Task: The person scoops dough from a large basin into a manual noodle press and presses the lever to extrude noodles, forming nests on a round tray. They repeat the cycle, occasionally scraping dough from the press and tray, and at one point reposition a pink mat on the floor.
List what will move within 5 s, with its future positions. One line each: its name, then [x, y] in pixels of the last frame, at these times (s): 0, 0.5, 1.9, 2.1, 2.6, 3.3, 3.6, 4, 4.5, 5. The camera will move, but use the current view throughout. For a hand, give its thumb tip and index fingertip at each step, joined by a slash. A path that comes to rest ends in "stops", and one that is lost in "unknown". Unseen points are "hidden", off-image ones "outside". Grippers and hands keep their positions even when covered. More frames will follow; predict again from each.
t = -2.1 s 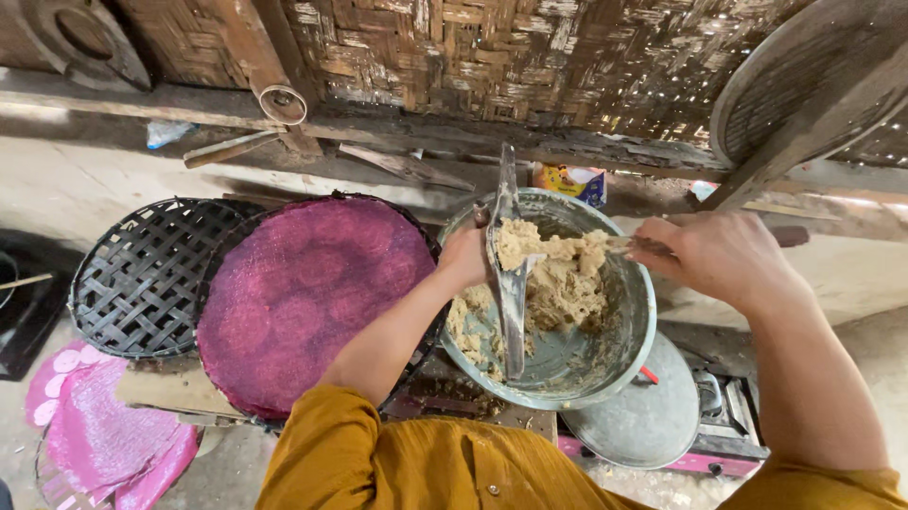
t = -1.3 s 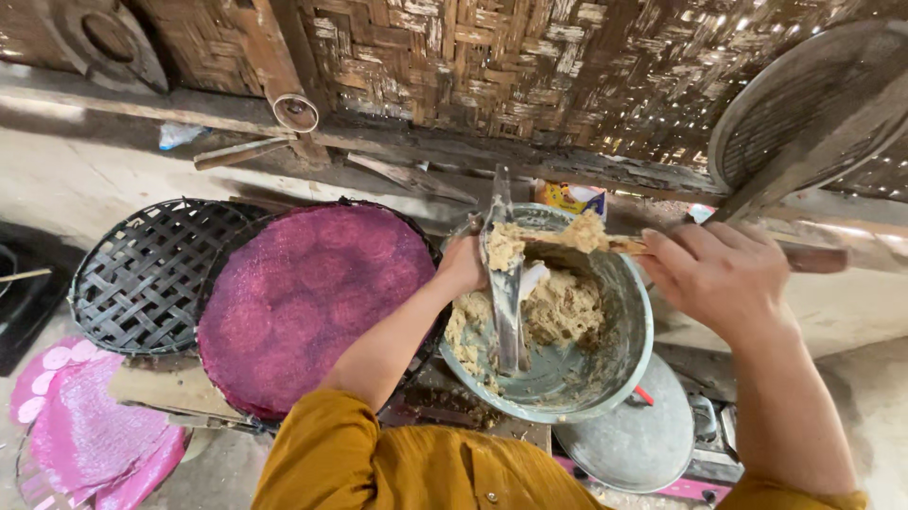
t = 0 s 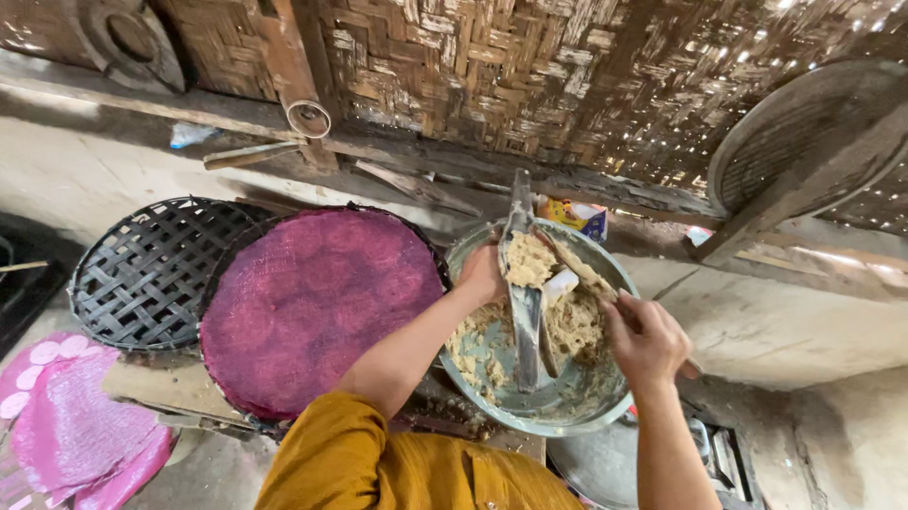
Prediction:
dark wooden noodle press half with metal barrel: [524, 272] [530, 277] [354, 347] [355, 351] [372, 325] [351, 351] [381, 354] [388, 362] [372, 355] [369, 365]
wooden noodle press half with white plunger: [548, 297] [544, 313] [431, 330] [427, 315] [420, 322] [435, 317] [426, 319] [417, 334] [409, 344] [409, 357]
long wooden dough spatula: [613, 300] [609, 306] [572, 361] stops
left hand: [517, 272]/[509, 256] [517, 282]/[514, 262] [368, 362]/[369, 329] [361, 365]/[362, 325] [371, 347]/[377, 323] [286, 323]/[340, 218] [295, 223]/[346, 183] [279, 221]/[319, 233] [254, 213]/[289, 234] [262, 230]/[295, 251]
right hand: [611, 305]/[626, 300] [597, 300]/[612, 292] [460, 316]/[414, 313] [454, 303]/[413, 300] [406, 383]/[435, 293] [469, 413]/[418, 382] [497, 383]/[444, 385] [479, 402]/[460, 390] [497, 428]/[488, 414] [493, 444]/[483, 425]

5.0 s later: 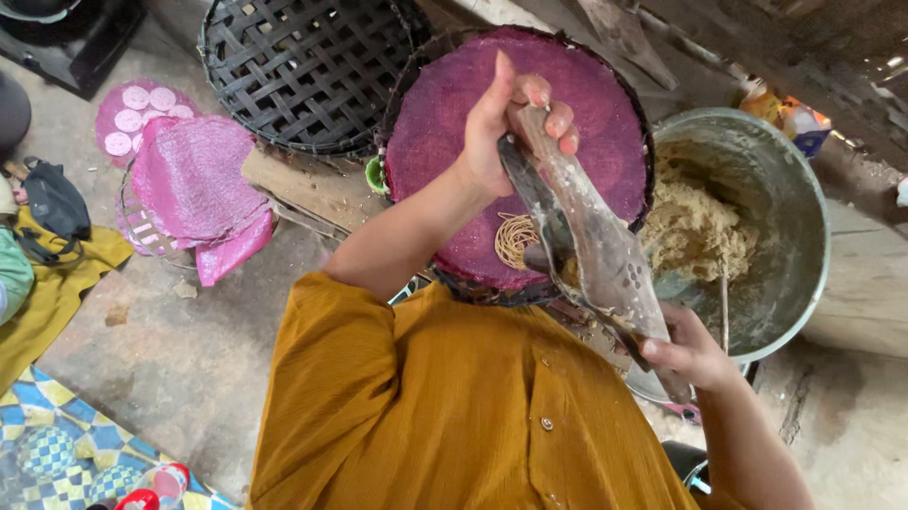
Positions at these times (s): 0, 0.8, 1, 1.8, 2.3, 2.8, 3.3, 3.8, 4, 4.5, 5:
dark wooden noodle press half with metal barrel: [558, 248] [523, 205] [500, 206] [474, 192] [519, 209] [534, 168] [545, 174] [530, 183] [540, 178] [634, 159] [714, 241]
wooden noodle press half with white plunger: [607, 255] [563, 191] [539, 190] [522, 191] [556, 205] [564, 159] [581, 166] [563, 184] [569, 174] [669, 148] [778, 290]
left hand: [495, 59]/[538, 103] outside [375, 1]/outside outside [405, 28]/[484, 12] outside outside [482, 23]/outside [499, 17]/outside [590, 184]/[612, 150] [672, 236]/[681, 231]
right hand: [647, 350]/[621, 322] [613, 252]/[572, 256] [597, 249]/[567, 256] [580, 264]/[571, 257] [628, 277]/[597, 266] [622, 218]/[607, 249] [634, 233]/[627, 246] [617, 245]/[612, 256] [618, 242]/[618, 227] [673, 243]/[634, 246] [763, 262]/[817, 245]

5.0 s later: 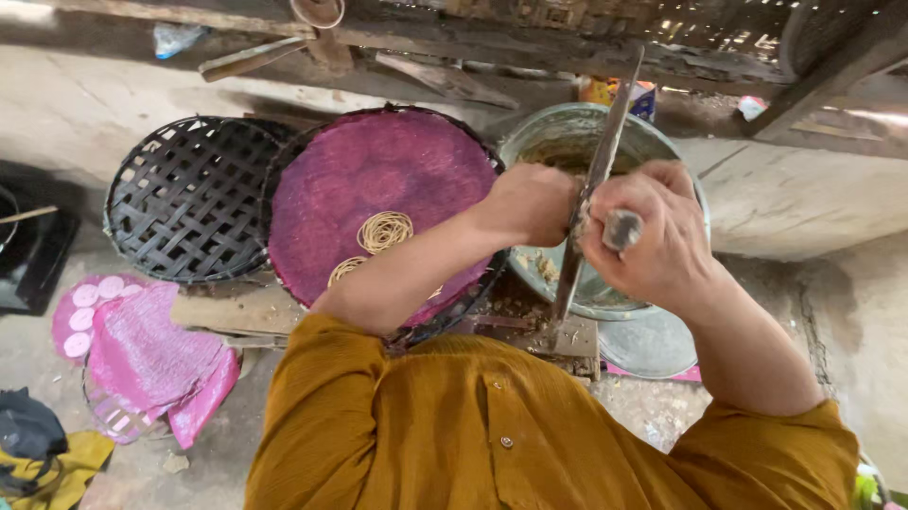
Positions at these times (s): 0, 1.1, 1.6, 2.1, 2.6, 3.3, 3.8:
dark wooden noodle press half with metal barrel: [585, 213] [485, 157] [470, 170] [460, 187] [495, 198] [550, 202] [543, 195]
wooden noodle press half with white plunger: [620, 229] [618, 172] [600, 168] [584, 205] [531, 248] [532, 263] [528, 253]
long wooden dough spatula: hidden [621, 255] [640, 244] [661, 231] [687, 216] [697, 194] [764, 170]
left hand: [551, 223]/[556, 216] [530, 145]/[519, 120] [520, 178]/[508, 141] [496, 150]/[494, 146] [504, 212]/[503, 185] [544, 207]/[538, 193] [524, 194]/[526, 178]
right hand: [602, 212]/[619, 181] [608, 272]/[618, 255] [579, 227]/[571, 212] [563, 246]/[558, 245] [714, 235]/[705, 216] [625, 194]/[619, 171] [709, 172]/[721, 168]

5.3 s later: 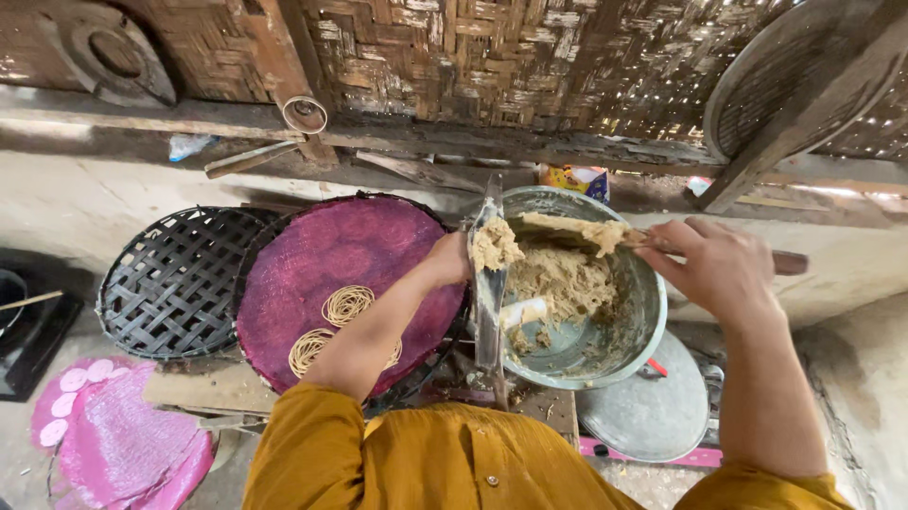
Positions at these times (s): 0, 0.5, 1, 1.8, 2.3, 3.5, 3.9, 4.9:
dark wooden noodle press half with metal barrel: [488, 258] [501, 270] [501, 278] [510, 247] [525, 260] [424, 294] [430, 286] [436, 295]
wooden noodle press half with white plunger: [508, 316] [510, 327] [495, 337] [535, 308] [546, 318] [530, 290] [528, 274] [525, 278]
long wooden dough spatula: [660, 244] [636, 256] [607, 259] [621, 280] [613, 270] hidden hidden hidden
left hand: [486, 262]/[482, 246] [491, 270]/[490, 265] [486, 277]/[486, 269] [507, 253]/[500, 238] [520, 254]/[515, 243] [435, 317]/[442, 276] [428, 308]/[433, 272] [389, 254]/[440, 160]
right hand: [640, 250]/[660, 236] [620, 265]/[639, 261] [552, 265]/[544, 255] [623, 295]/[632, 286] [605, 280]/[618, 272] [568, 290]/[520, 284] [524, 308]/[550, 242] [556, 370]/[482, 331]

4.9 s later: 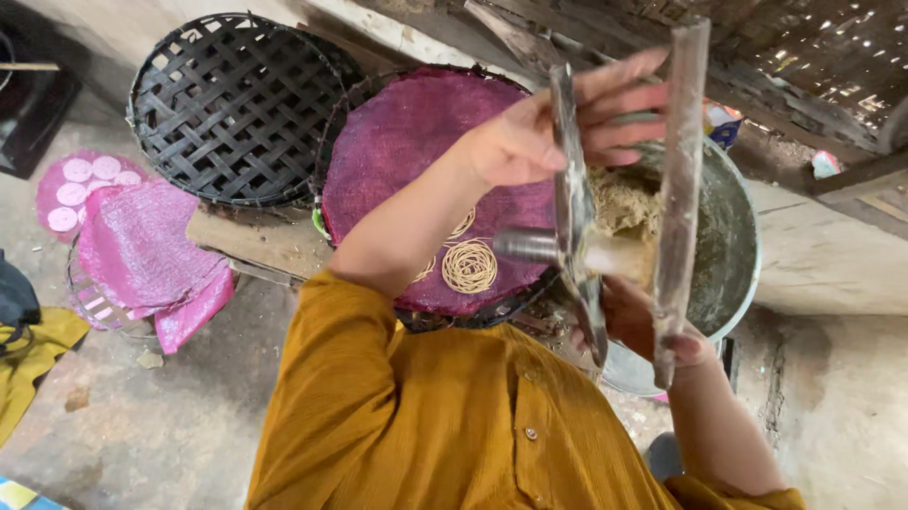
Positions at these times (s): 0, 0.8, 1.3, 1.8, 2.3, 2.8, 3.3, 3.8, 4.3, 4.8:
dark wooden noodle press half with metal barrel: [575, 234] [574, 244] [573, 243] [547, 254] [576, 218] [534, 191] [531, 184] [506, 197] [574, 183] [570, 185]
wooden noodle press half with white plunger: [674, 241] [625, 236] [630, 250] [597, 263] [626, 223] [570, 177] [570, 174] [544, 196] [618, 169] [600, 171]
left hand: [566, 183]/[651, 66] [510, 58]/[552, 90] [501, 51]/[546, 92] [483, 75]/[521, 119] [513, 24]/[561, 39] [433, 6]/outside [408, 2]/outside [394, 30]/[459, 16] outside outside
right hand: [686, 352]/[588, 274] [672, 317]/[617, 286] [671, 341]/[637, 306] [635, 348]/[602, 318] [663, 301]/[626, 272] [610, 230]/[585, 234] [605, 239]/[600, 237] [580, 257]/[577, 255] [670, 234]/[634, 247] [643, 215]/[624, 240]

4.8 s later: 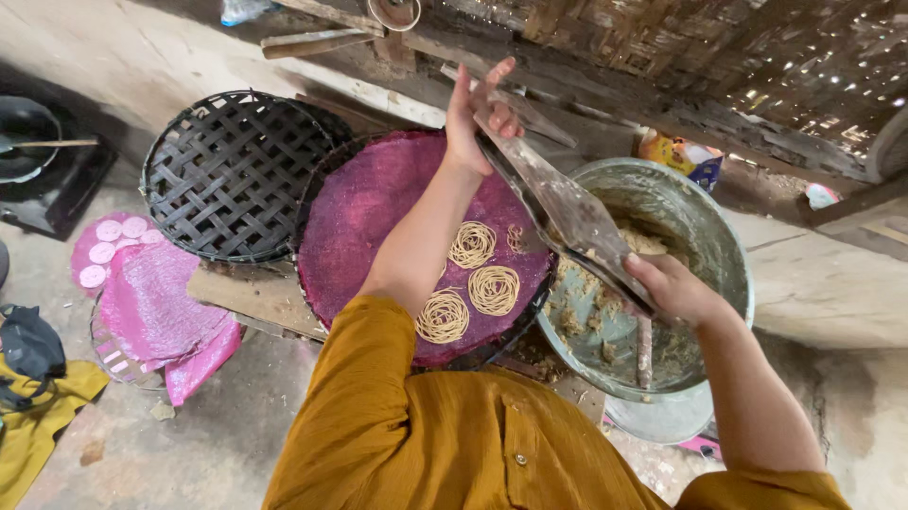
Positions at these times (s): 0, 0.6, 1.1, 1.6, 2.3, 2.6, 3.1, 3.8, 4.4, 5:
dark wooden noodle press half with metal barrel: [550, 231] [549, 217] [548, 244] [596, 211] [672, 334] [702, 391] [622, 443] [528, 399] hidden hidden
wooden noodle press half with white plunger: [579, 217] [577, 204] [573, 239] [628, 204] [650, 334] [672, 375] [621, 466] [532, 388] [487, 373] hidden
pink plastic spatula: hidden hidden hidden hidden [505, 372] [505, 372] [485, 362] [447, 389] [402, 421] [643, 320]
left hand: [458, 65]/[511, 58] [432, 35]/[500, 20] [460, 88]/[517, 80] [461, 59]/[532, 58] [484, 335]/[494, 269] [490, 429]/[509, 424] [461, 350]/[464, 331] [391, 353]/[403, 339] [353, 425]/[363, 411] [561, 385]/[570, 333]
right hand: [627, 258]/[613, 283] [626, 254]/[616, 237] [618, 288]/[610, 281] [653, 273]/[628, 277] [661, 426]/[685, 395] [677, 466]/[707, 435] outside/[682, 491] [590, 441]/[589, 400] [514, 386]/[516, 349] [662, 363]/[668, 361]

